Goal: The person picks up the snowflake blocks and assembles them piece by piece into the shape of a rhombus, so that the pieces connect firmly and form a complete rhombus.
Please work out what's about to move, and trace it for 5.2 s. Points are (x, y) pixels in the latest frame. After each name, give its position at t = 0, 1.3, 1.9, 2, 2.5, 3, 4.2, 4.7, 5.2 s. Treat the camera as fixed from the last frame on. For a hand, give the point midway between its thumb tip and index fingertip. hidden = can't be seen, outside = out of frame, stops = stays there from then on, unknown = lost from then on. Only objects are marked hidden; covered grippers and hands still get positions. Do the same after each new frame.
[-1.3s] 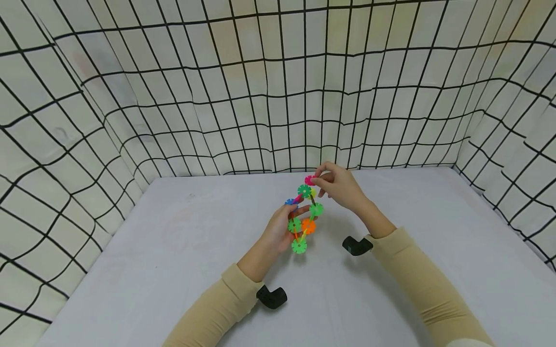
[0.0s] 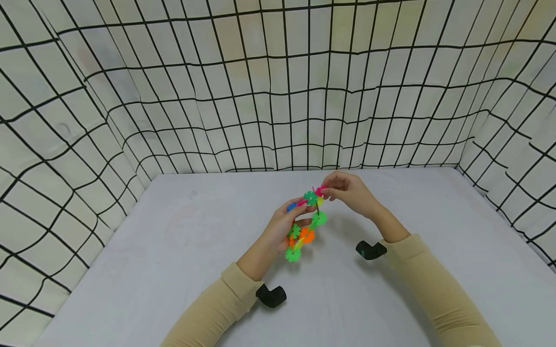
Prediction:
pink snowflake block: (321, 191) (323, 198) (322, 200) (322, 200) (319, 198) (314, 195) (303, 195) stops
blue snowflake block: (388, 233) (388, 233) (388, 233) (388, 233) (388, 233) (388, 233) (388, 232) (390, 234) (381, 219)
left hand: (297, 201) (303, 208) (304, 210) (304, 210) (301, 209) (296, 208) (285, 207) stops
right hand: (312, 189) (314, 199) (312, 202) (312, 201) (318, 194) (347, 206) (375, 233) (375, 232) (369, 215)

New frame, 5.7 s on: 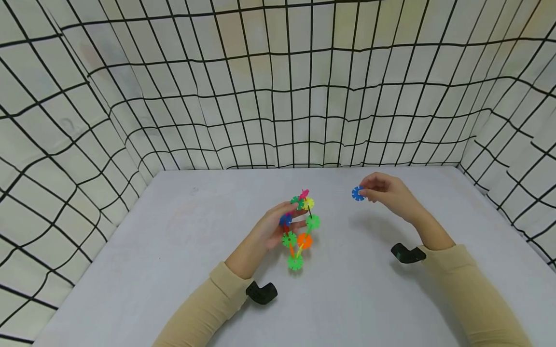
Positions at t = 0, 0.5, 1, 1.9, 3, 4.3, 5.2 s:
blue snowflake block: (358, 194) (331, 188) (315, 188) (310, 190) (311, 189) (303, 186) (303, 191)
right hand: (349, 190) (323, 184) (307, 184) (303, 185) (308, 187) (297, 202) (296, 206)

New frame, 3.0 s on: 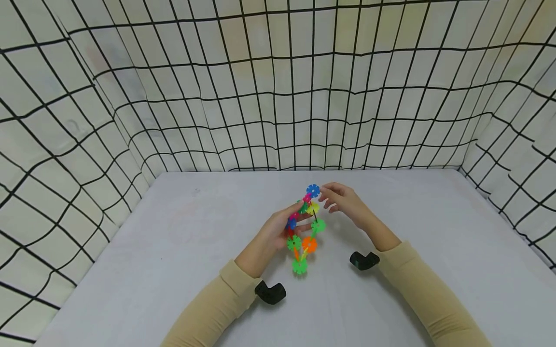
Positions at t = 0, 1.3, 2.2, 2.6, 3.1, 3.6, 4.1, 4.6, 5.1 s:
right hand: (309, 189) (299, 204) (297, 208) (297, 208) (297, 208) (299, 207) stops

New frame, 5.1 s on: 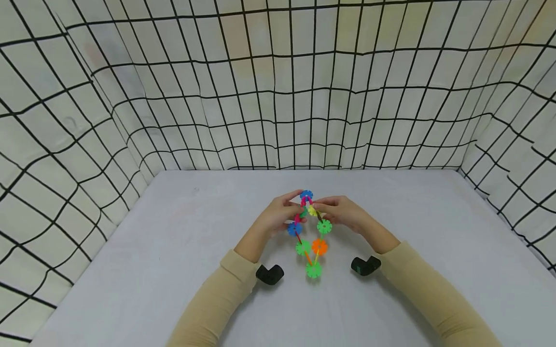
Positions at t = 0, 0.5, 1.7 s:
multicolored snowflake block assembly: (310, 234) (306, 228) (303, 212)
pink snowflake block: (303, 203) (298, 199) (299, 187)
blue snowflake block: (307, 196) (301, 192) (301, 181)
left hand: (293, 199) (288, 195) (278, 201)
right hand: (302, 206) (308, 215) (306, 202)

